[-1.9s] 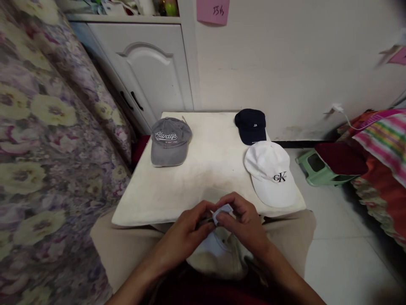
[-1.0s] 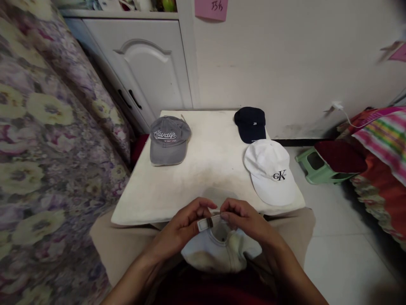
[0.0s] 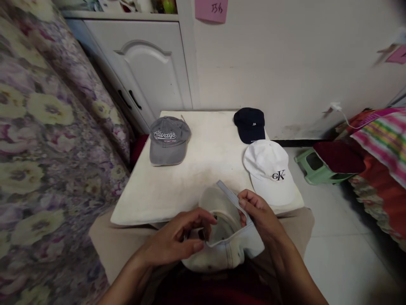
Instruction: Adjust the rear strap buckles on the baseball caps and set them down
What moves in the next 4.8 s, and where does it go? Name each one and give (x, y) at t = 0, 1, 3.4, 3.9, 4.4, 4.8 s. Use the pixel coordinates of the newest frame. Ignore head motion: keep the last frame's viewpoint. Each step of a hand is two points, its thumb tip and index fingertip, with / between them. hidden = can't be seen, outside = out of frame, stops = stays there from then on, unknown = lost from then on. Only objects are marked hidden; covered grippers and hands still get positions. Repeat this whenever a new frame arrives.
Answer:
pale blue Polo cap: (222, 236) (223, 235) (210, 212) (213, 209) (222, 211) (210, 200)
left hand: (207, 244)/(215, 226) (199, 220)/(208, 209) (191, 190)/(188, 192) (184, 182)/(193, 182) (206, 250)/(219, 225) (185, 211)/(191, 202)
right hand: (238, 201)/(240, 205) (248, 216)/(245, 216) (251, 188)/(231, 186) (244, 176)/(226, 176) (246, 174)/(228, 170) (233, 192)/(227, 185)

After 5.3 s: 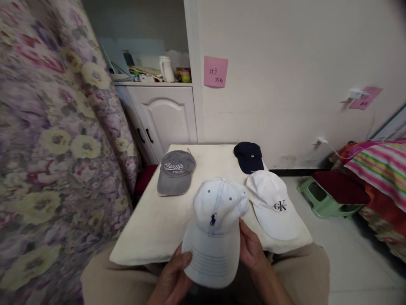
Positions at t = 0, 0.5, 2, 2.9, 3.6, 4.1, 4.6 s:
pale blue Polo cap: (214, 229) (184, 147) (172, 166) (174, 171) (176, 170) stops
left hand: (192, 257)/(197, 239) (167, 165)/(167, 153) (160, 185)/(157, 173) (160, 189)/(158, 185) (177, 184)/(162, 176) (174, 189)/(158, 184) (182, 185)/(177, 172)
right hand: (239, 223)/(233, 215) (227, 233)/(223, 227) (225, 236)/(220, 233) (225, 236)/(220, 233) stops

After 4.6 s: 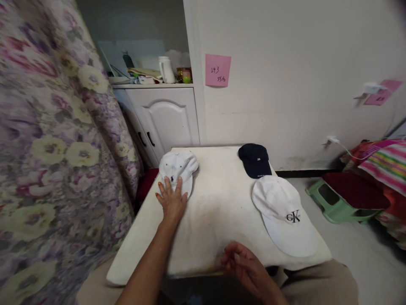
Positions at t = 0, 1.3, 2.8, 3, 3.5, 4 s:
white CK cap: (284, 213) (282, 208) (247, 241) (247, 247) (243, 254) (243, 249)
left hand: (185, 192)/(179, 178) (213, 215)/(214, 207) (224, 219)/(226, 218) (222, 222)/(224, 222) (218, 221)/(226, 221) (202, 212)/(208, 213)
right hand: (236, 258)/(228, 252) (313, 227)/(312, 224) (273, 240)/(263, 223) (270, 239)/(261, 224) (273, 227)/(264, 222) (282, 226)/(272, 214)

